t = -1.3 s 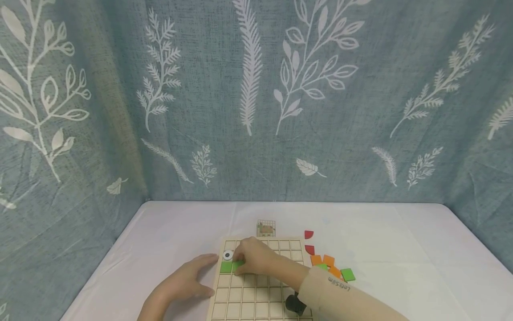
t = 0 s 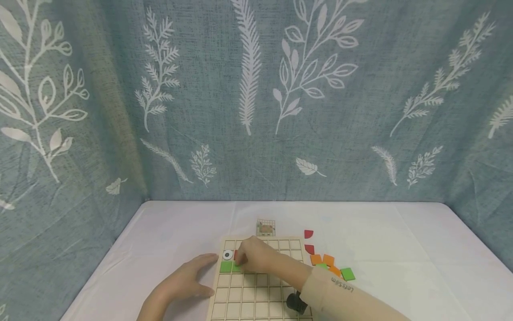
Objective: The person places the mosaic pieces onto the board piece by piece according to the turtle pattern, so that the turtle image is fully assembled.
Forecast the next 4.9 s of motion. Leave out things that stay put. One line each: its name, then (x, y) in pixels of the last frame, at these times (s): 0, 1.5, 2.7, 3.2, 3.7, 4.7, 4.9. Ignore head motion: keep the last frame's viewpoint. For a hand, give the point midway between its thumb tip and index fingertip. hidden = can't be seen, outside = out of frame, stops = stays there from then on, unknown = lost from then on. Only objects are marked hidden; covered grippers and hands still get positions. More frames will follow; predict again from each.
green square tile: (348, 274) (348, 274) (348, 274) (347, 273) (350, 268) (344, 262) (331, 261)
right hand: (230, 264) (264, 270) (330, 271) (330, 273) (334, 267) (328, 263) (315, 259)

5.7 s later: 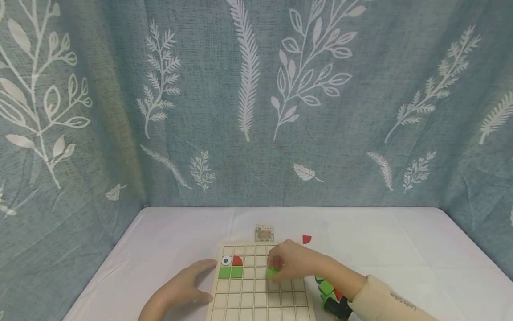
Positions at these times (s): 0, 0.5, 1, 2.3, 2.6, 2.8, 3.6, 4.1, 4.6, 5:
green square tile: (273, 272) (250, 270) (239, 269) (234, 284) stops
right hand: (261, 272) (240, 269) (228, 269) (222, 283) (223, 286) (223, 285) (253, 272) (287, 255) (297, 252) (297, 253)

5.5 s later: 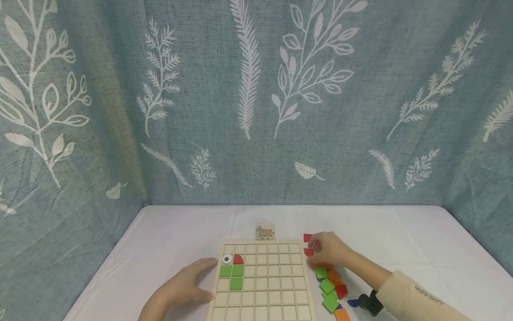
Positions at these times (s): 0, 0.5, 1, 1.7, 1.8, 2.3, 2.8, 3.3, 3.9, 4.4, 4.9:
red quarter-circle tile: (309, 251) (310, 247) (311, 242) (289, 246) (281, 250) (248, 273) (233, 294) stops
right hand: (296, 252) (295, 248) (298, 246) (274, 248) (267, 252) (234, 275) (221, 295) (222, 295) (222, 294) (225, 294) (226, 295)

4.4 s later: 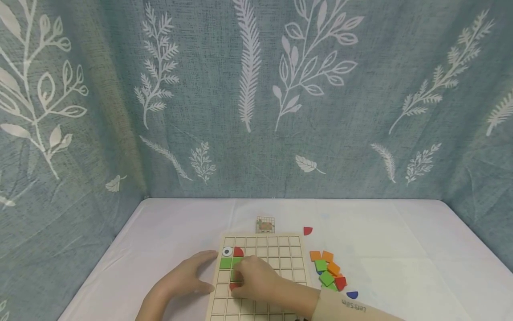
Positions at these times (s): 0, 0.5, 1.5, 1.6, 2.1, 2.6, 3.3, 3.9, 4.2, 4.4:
right hand: (225, 285) (226, 287) (233, 274) (238, 271) (277, 247) (297, 231) (295, 228) (297, 227) (301, 228) (305, 229)

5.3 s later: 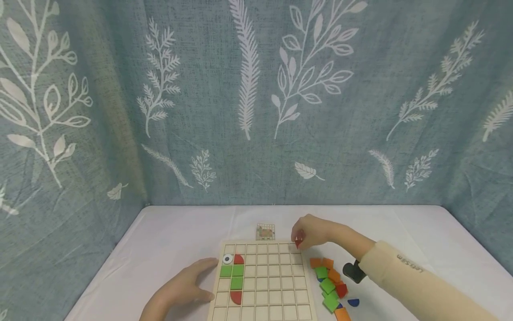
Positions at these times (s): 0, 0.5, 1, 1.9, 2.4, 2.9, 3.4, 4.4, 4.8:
red quarter-circle tile: (298, 241) (264, 259) (251, 269) stops
right hand: (286, 243) (250, 261) (239, 268) (240, 270) (241, 270) (243, 268) (261, 269) (302, 258) (301, 261)

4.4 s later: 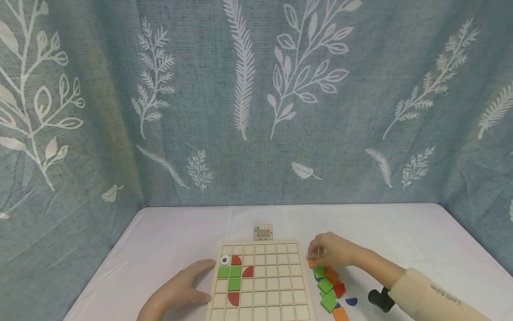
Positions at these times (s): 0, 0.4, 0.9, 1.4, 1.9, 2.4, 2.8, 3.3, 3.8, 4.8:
orange square tile: (313, 263) (313, 262) (312, 260) (311, 258) (312, 252) (319, 249) (306, 254) (272, 268) (247, 275) (247, 282)
right hand: (299, 258) (298, 261) (297, 261) (296, 261) (298, 256) (306, 258) (293, 262) (258, 274) (233, 278) (232, 283)

